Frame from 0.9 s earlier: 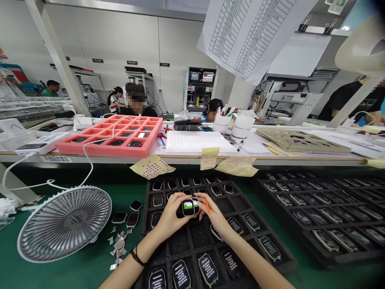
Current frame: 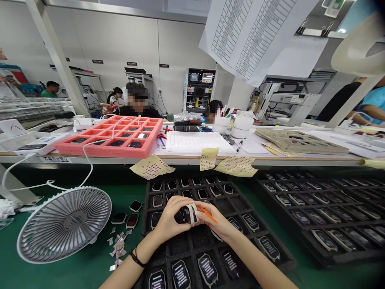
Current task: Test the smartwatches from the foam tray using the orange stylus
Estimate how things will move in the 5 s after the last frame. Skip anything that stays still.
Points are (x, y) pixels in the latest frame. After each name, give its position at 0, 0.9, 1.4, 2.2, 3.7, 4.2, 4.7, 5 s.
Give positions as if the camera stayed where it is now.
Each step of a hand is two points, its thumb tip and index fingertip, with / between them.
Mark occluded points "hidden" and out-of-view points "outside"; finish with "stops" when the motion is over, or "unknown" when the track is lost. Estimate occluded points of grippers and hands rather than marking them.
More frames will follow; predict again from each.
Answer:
orange stylus: (208, 214) (203, 214) (204, 215) (230, 214) (223, 215) (222, 217) (221, 218) (226, 217)
right hand: (196, 214)/(188, 206) (192, 223)/(186, 206) (191, 220)/(186, 205) (226, 202)/(208, 212) (218, 204)/(202, 216) (217, 206)/(199, 218) (214, 206)/(198, 218) (220, 204)/(204, 220)

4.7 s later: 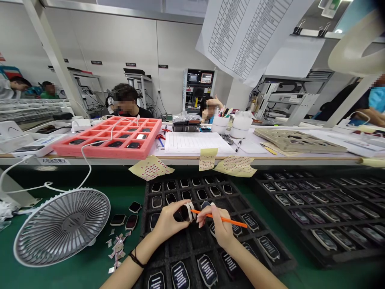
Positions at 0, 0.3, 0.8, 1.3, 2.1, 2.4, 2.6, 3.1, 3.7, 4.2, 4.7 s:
orange stylus: (220, 218) (226, 218) (224, 217) (224, 213) (313, 231) (264, 219) (242, 217) (243, 220) (239, 226) (241, 207) (207, 201)
square smartwatch body: (185, 212) (188, 212) (187, 213) (189, 210) (226, 198) (223, 206) stops
square smartwatch body: (192, 210) (194, 211) (193, 212) (194, 209) (239, 200) (237, 204) stops
square smartwatch body: (214, 230) (214, 230) (214, 230) (214, 230) (214, 230) (214, 230) (214, 230) (220, 231) (221, 224) (187, 205) (179, 202)
square smartwatch body: (236, 227) (236, 227) (236, 227) (236, 227) (236, 227) (236, 227) (236, 227) (235, 227) (235, 222) (226, 208) (195, 201)
left hand: (185, 221)/(191, 201) (188, 221)/(192, 202) (187, 222)/(191, 202) (190, 218)/(192, 199) (248, 210)/(234, 198) (223, 202)/(217, 196) (216, 210)/(215, 207) (221, 226)/(215, 222) (221, 223)/(224, 223) (188, 195)/(189, 200) (178, 198)/(182, 193)
right hand: (213, 206)/(197, 219) (219, 205)/(203, 221) (218, 205)/(203, 220) (221, 200)/(206, 214) (306, 212)/(279, 216) (256, 209)/(242, 209) (235, 211)/(228, 211) (234, 216)/(229, 214) (228, 217)/(225, 219) (227, 201)/(220, 201) (192, 207)/(193, 193)

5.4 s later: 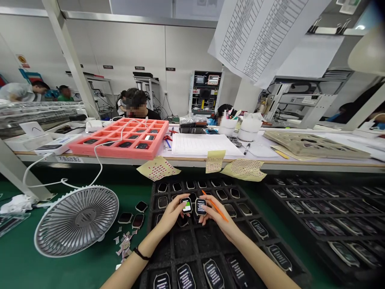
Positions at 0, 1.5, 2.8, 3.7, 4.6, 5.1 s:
square smartwatch body: (200, 206) (200, 209) (202, 208) (198, 207) (200, 208) (206, 213)
left hand: (187, 202)/(190, 196) (190, 205)/(191, 199) (187, 201)/(191, 197) (187, 203)/(189, 195) (190, 209)/(189, 195) (189, 203)/(193, 204)
right hand: (203, 206)/(201, 200) (204, 206)/(200, 200) (206, 203)/(202, 201) (201, 212)/(199, 201) (200, 213)/(200, 201) (204, 205)/(203, 207)

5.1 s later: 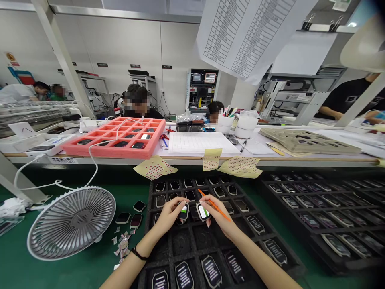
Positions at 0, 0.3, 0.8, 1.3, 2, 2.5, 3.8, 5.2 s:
orange stylus: (215, 206) (214, 206) (214, 206) (213, 205) (216, 205) (213, 206) (212, 206) (210, 215)
square smartwatch body: (183, 211) (184, 209) (185, 210) (183, 201) (182, 208) (183, 204) (182, 202) (188, 218)
square smartwatch body: (203, 211) (203, 211) (203, 210) (199, 204) (205, 208) (200, 205) (197, 204) (195, 216)
left hand: (187, 201)/(191, 202) (186, 202)/(191, 198) (186, 202)/(192, 200) (188, 206)/(186, 192) (187, 203)/(190, 199) (189, 208)/(188, 196) (189, 208)/(186, 192) (193, 225)/(196, 208)
right hand: (201, 203)/(200, 204) (202, 202)/(200, 205) (201, 202)/(201, 205) (198, 209)/(199, 198) (202, 201)/(201, 203) (197, 212)/(199, 199) (197, 212)/(196, 197) (197, 219)/(189, 207)

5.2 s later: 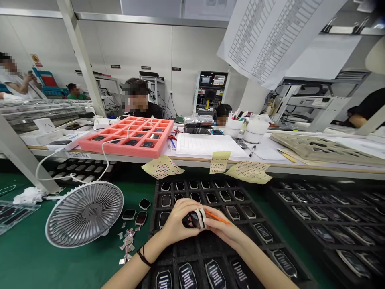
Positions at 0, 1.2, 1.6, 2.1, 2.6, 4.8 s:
orange stylus: (217, 218) (230, 216) (229, 217) (228, 219) (227, 218) (278, 224)
square smartwatch body: (194, 219) (193, 211) (193, 211) (194, 212) (194, 214) (165, 248)
square smartwatch body: (202, 218) (198, 210) (198, 211) (199, 211) (199, 212) (188, 242)
left hand: (199, 226)/(203, 209) (198, 219)/(198, 201) (196, 219)/(198, 202) (196, 220)/(200, 202) (195, 222)/(199, 205) unknown
right hand: (203, 221)/(196, 208) (227, 202)/(216, 217) (225, 203)/(216, 217) (224, 206)/(213, 219) (222, 206)/(211, 220) (265, 218)/(260, 221)

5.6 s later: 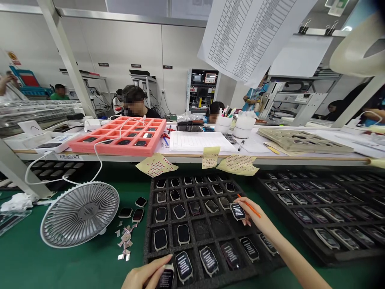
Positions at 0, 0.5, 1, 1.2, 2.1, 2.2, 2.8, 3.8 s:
orange stylus: (250, 206) (220, 190) (213, 191) (211, 195) stops
square smartwatch body: hidden (173, 215) (189, 200) stops
square smartwatch body: (238, 211) (205, 194) (200, 192) (198, 193) (200, 195) stops
right hand: (239, 201)/(235, 204) (208, 187)/(205, 188) (202, 191)/(201, 187) (200, 194)/(200, 188) stops

